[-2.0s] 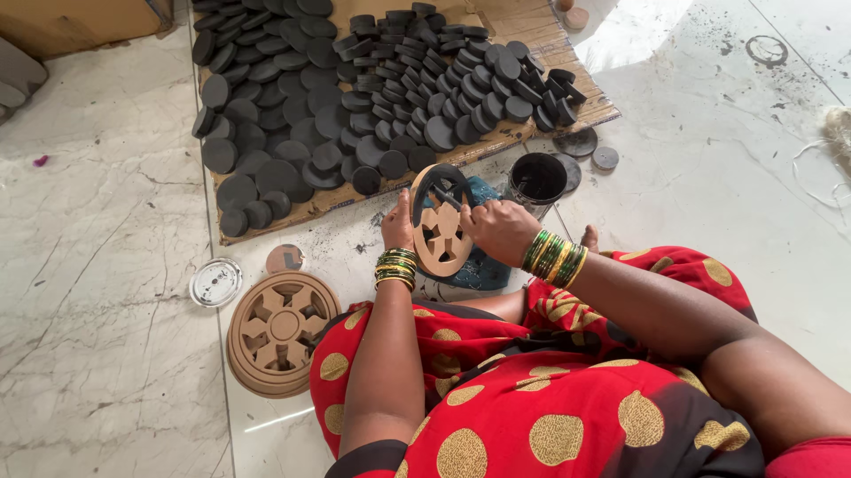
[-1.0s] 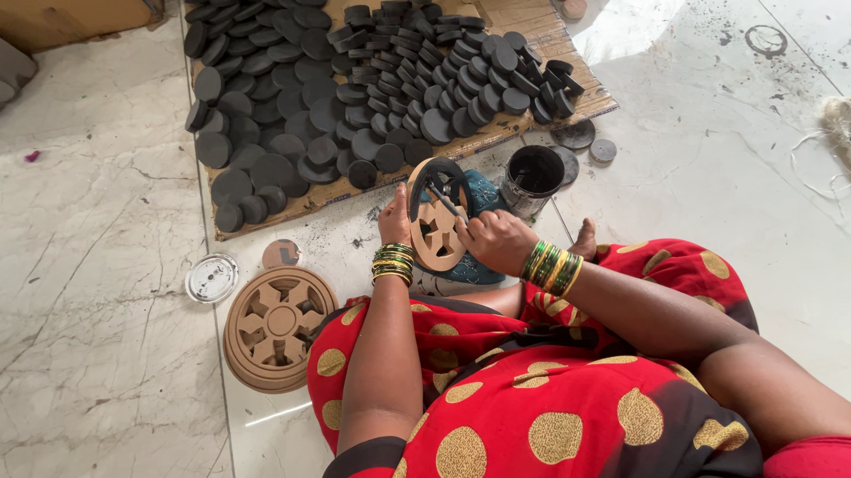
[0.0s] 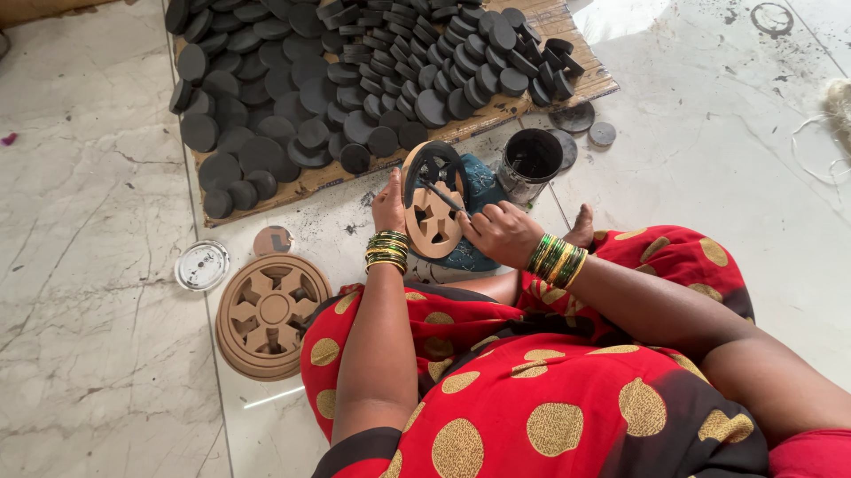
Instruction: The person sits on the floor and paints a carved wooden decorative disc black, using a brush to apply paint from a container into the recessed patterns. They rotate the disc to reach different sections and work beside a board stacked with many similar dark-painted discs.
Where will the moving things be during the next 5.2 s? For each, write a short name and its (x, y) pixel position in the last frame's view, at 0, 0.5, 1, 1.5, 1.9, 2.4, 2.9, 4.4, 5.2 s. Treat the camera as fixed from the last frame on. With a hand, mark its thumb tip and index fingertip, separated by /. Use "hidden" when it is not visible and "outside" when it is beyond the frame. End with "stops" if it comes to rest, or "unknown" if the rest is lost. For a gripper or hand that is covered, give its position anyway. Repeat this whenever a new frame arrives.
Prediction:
partly black-painted carved wooden disc: (433, 200) (434, 200) (435, 199) (435, 200) (434, 200) (431, 204) (427, 206) (423, 208) (423, 218)
thin dark paintbrush: (449, 200) (449, 199) (451, 201) (453, 199) (469, 191) (473, 187) (465, 194) (480, 186) (477, 199)
left hand: (395, 165)/(409, 185) (395, 163)/(403, 168) (396, 158)/(407, 181) (395, 167)/(411, 177) (394, 169)/(409, 179) (387, 170)/(403, 180) (381, 177)/(398, 183) (375, 177)/(389, 185) (376, 179)/(390, 190)
right hand: (479, 230)/(462, 213) (472, 231)/(459, 213) (473, 230)/(461, 212) (474, 224)/(464, 207) (497, 209)/(488, 195) (488, 205)/(487, 191) (483, 213)/(482, 196) (494, 202)/(494, 191) (494, 212)/(497, 202)

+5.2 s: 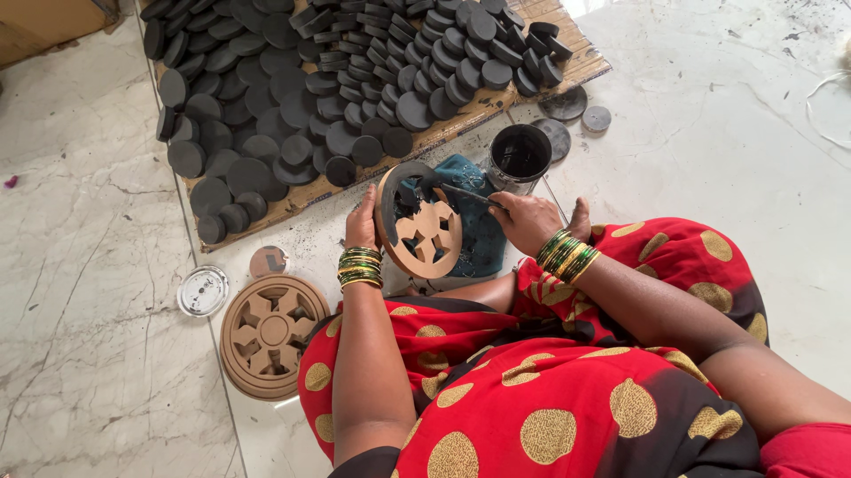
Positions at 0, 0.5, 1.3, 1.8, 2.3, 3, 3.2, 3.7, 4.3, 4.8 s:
partly black-painted carved wooden disc: (420, 219) (421, 210) (411, 207) (402, 208) (396, 208) (405, 206) stops
thin dark paintbrush: (472, 197) (477, 188) (451, 193) (446, 193) (445, 191) (436, 201) (438, 196) stops
left hand: (368, 184)/(385, 193) (385, 183)/(398, 187) (388, 225)/(393, 224) (378, 224)/(355, 196) (369, 198)/(361, 196) (389, 201)/(376, 199) (385, 196)/(370, 195) (386, 198)/(372, 195) (382, 200)/(368, 197) (387, 206)/(375, 200)
right hand: (490, 209)/(493, 198) (501, 205)/(503, 192) (477, 209)/(476, 197) (468, 204)/(464, 194) (470, 204)/(465, 194) (464, 214)/(447, 197) (471, 214)/(455, 194) (470, 203)/(451, 188) (479, 200)/(457, 185) (467, 200)/(457, 189)

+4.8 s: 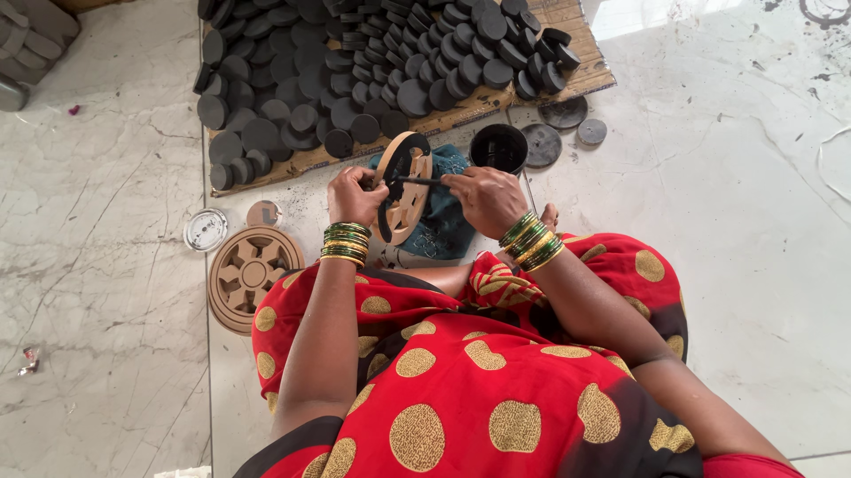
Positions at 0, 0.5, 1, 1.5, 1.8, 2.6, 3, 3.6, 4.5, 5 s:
thin dark paintbrush: (431, 182) (432, 186) (501, 153) (497, 170) (506, 162) (501, 136) (447, 167) (432, 170) (440, 167) (439, 171)
right hand: (453, 190)/(446, 179) (453, 193)/(447, 181) (506, 156)/(506, 151) (498, 167)/(503, 165) (507, 153)/(516, 152) (546, 124)/(542, 128) (478, 153)/(474, 158) (459, 157)/(458, 159) (470, 154)/(468, 156) (457, 163)/(455, 162)

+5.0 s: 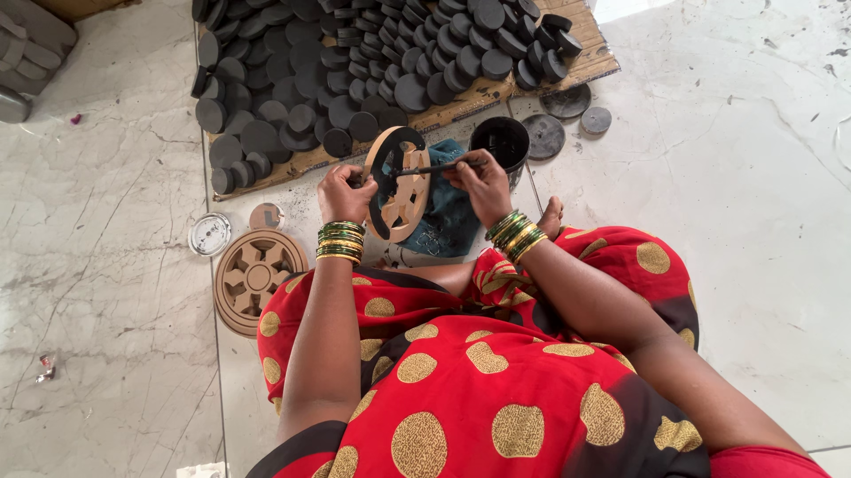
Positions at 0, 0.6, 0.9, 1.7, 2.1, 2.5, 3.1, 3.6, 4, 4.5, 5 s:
thin dark paintbrush: (440, 167) (432, 188) (431, 190) (422, 200) (428, 184) (431, 171) (442, 167) (424, 182) stops
left hand: (374, 178)/(364, 173) (377, 161)/(368, 159) (381, 156)/(371, 153) (390, 155)/(380, 152) (389, 156)/(378, 153) (387, 160)/(376, 158) (380, 167)/(369, 161) (381, 169)/(369, 162) (377, 169)/(366, 163) (378, 172)/(367, 167) (369, 178)/(360, 176)
right hand: (459, 158)/(456, 157) (447, 193)/(444, 183) (443, 199)/(437, 186) (434, 217)/(427, 203) (443, 197)/(438, 188) (447, 185)/(442, 174) (454, 181)/(452, 170) (442, 194)/(438, 182) (442, 189)/(439, 178) (437, 190)/(434, 179) (438, 196)/(436, 185)

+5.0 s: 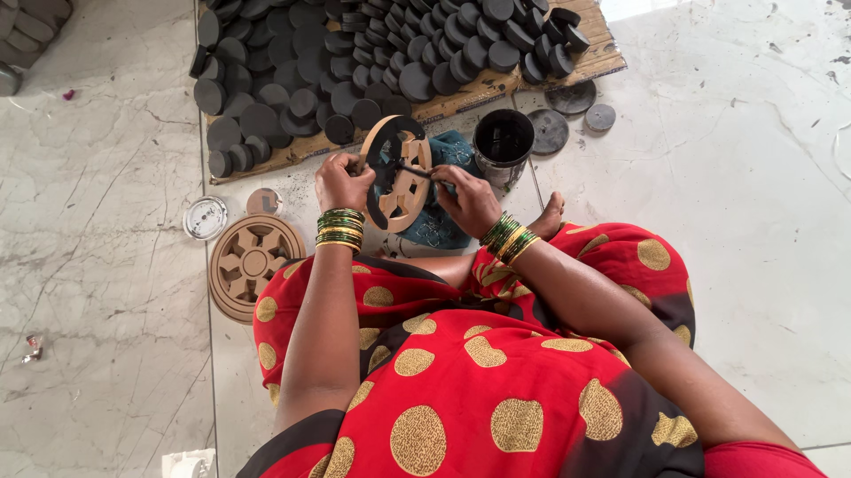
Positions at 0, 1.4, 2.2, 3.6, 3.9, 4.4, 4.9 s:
thin dark paintbrush: (424, 173) (425, 191) (424, 195) (421, 193) (434, 179) (436, 182) (450, 152)
right hand: (439, 187)/(438, 176) (433, 205)/(431, 194) (433, 205)/(432, 195) (435, 205)/(433, 195) (446, 187)/(445, 178) (448, 187)/(448, 178) (468, 151)/(468, 150)

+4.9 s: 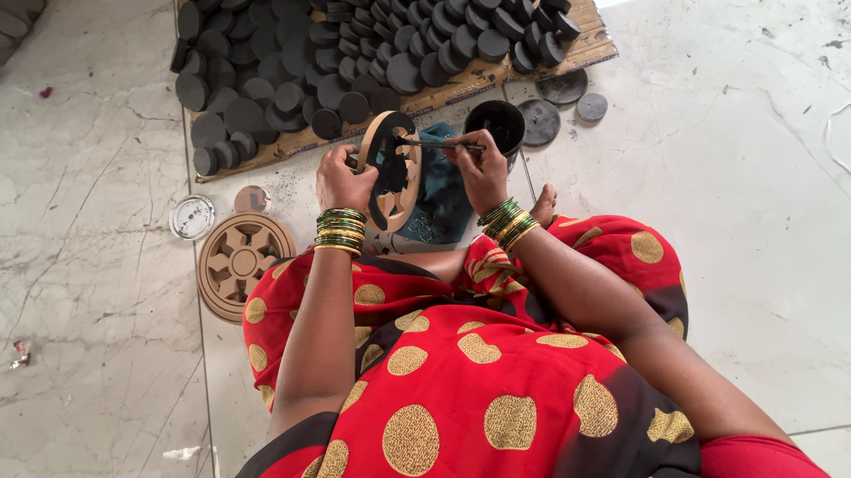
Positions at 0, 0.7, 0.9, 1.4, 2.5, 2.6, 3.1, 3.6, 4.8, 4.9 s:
thin dark paintbrush: (440, 145) (436, 145) (431, 144) (425, 151) (516, 127) (515, 134) (526, 145) (525, 144) (554, 134) (543, 139)
left hand: (370, 168)/(355, 151) (378, 137)/(375, 143) (384, 141)/(379, 141) (370, 162)/(362, 156) (369, 153)/(357, 146) (371, 160)/(360, 151) (390, 157)/(383, 148) (382, 155)/(374, 146) (390, 158)/(381, 148) (391, 158)/(383, 148)
right hand: (459, 144)/(459, 142) (462, 135)/(461, 135) (455, 138)/(454, 136) (440, 159)/(436, 148) (521, 132)/(525, 125) (514, 134)/(517, 129) (528, 148)/(530, 141) (521, 149)/(523, 141) (566, 119)/(567, 116) (552, 132)/(556, 128)

